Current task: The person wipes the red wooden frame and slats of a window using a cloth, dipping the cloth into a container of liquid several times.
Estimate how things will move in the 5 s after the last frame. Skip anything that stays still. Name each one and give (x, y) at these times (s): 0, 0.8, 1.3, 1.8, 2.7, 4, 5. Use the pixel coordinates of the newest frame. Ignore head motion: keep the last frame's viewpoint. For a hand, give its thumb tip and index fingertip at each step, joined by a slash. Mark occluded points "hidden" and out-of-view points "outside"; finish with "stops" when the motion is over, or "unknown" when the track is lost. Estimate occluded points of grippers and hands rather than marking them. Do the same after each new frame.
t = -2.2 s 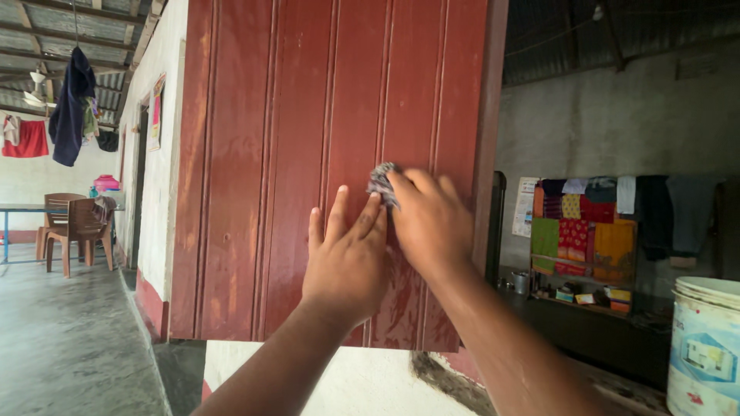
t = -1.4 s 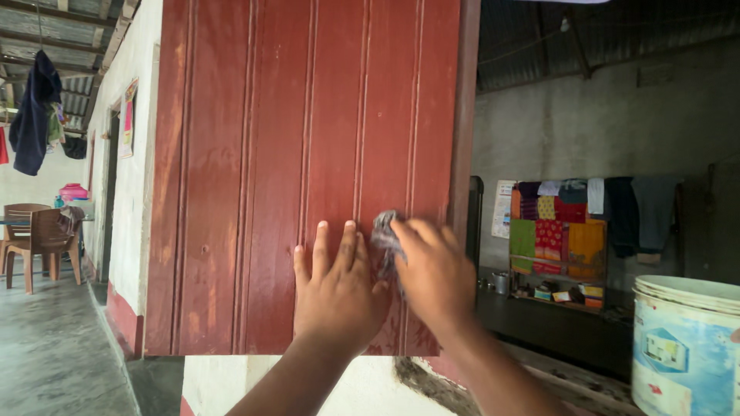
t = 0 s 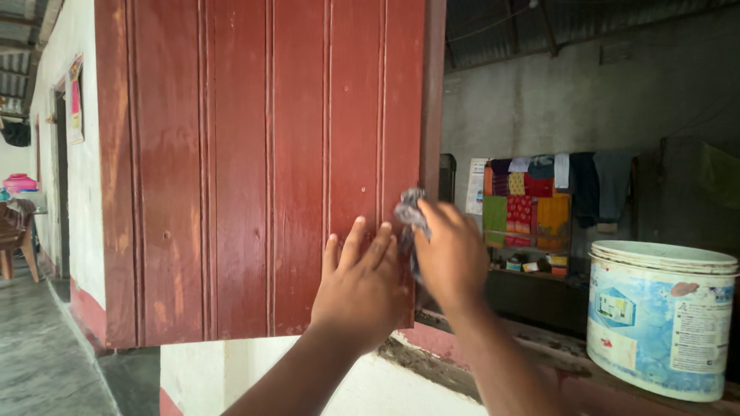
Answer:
grey patterned cloth: (409, 215) (404, 293) (398, 287) (369, 269) (376, 293) (366, 272) (371, 343)
left hand: (400, 289)/(392, 232) (390, 342)/(388, 293) (378, 314)/(379, 266) (358, 366)/(347, 281) (305, 309)/(310, 272) (301, 318)/(307, 275) (306, 314)/(312, 273)
right hand: (417, 229)/(422, 200) (406, 304)/(410, 275) (409, 308)/(407, 277) (381, 292)/(378, 259) (391, 310)/(379, 283) (379, 293)/(377, 259) (369, 350)/(380, 318)

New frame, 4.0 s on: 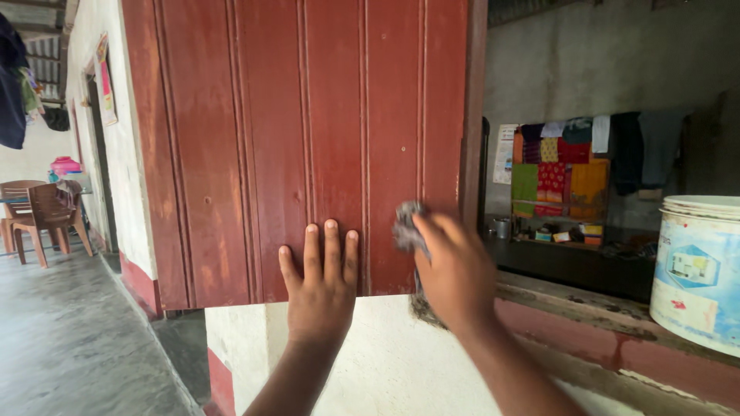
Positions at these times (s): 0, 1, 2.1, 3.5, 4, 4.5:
grey patterned cloth: (407, 229) (412, 297) (366, 263) outside outside outside
left hand: (344, 274)/(349, 233) (349, 270)/(354, 231) (353, 273)/(349, 233) (122, 43)/(136, 86) unknown
right hand: (420, 249)/(418, 217) (410, 304)/(421, 274) (372, 270)/(370, 241) outside outside outside

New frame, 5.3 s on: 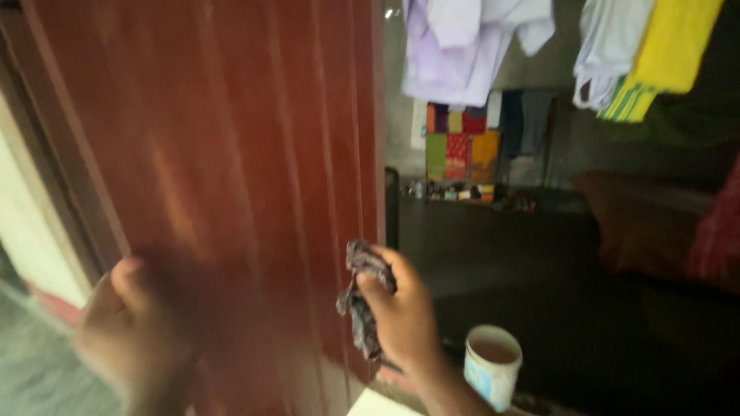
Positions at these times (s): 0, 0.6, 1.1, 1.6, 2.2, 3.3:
grey patterned cloth: (363, 298) (325, 296) (343, 296) (372, 330) (381, 342) (556, 284)
red wooden window shutter: (237, 185) (293, 189) (319, 175) (333, 202) (342, 219) (486, 203)
white and blue plastic bucket: (493, 365) (493, 365) (493, 365) (466, 372) (457, 376) (605, 406)
left hand: (130, 263)/(156, 283) (310, 305)/(259, 250) (334, 281)/(321, 251) (358, 308)/(343, 280) (371, 336)/(353, 297) (555, 277)/(556, 247)
right hand: (360, 277)/(362, 254) (334, 275)/(339, 259) (375, 263)/(357, 256) (452, 366)/(458, 336) (452, 365)/(455, 354) outside/(614, 415)

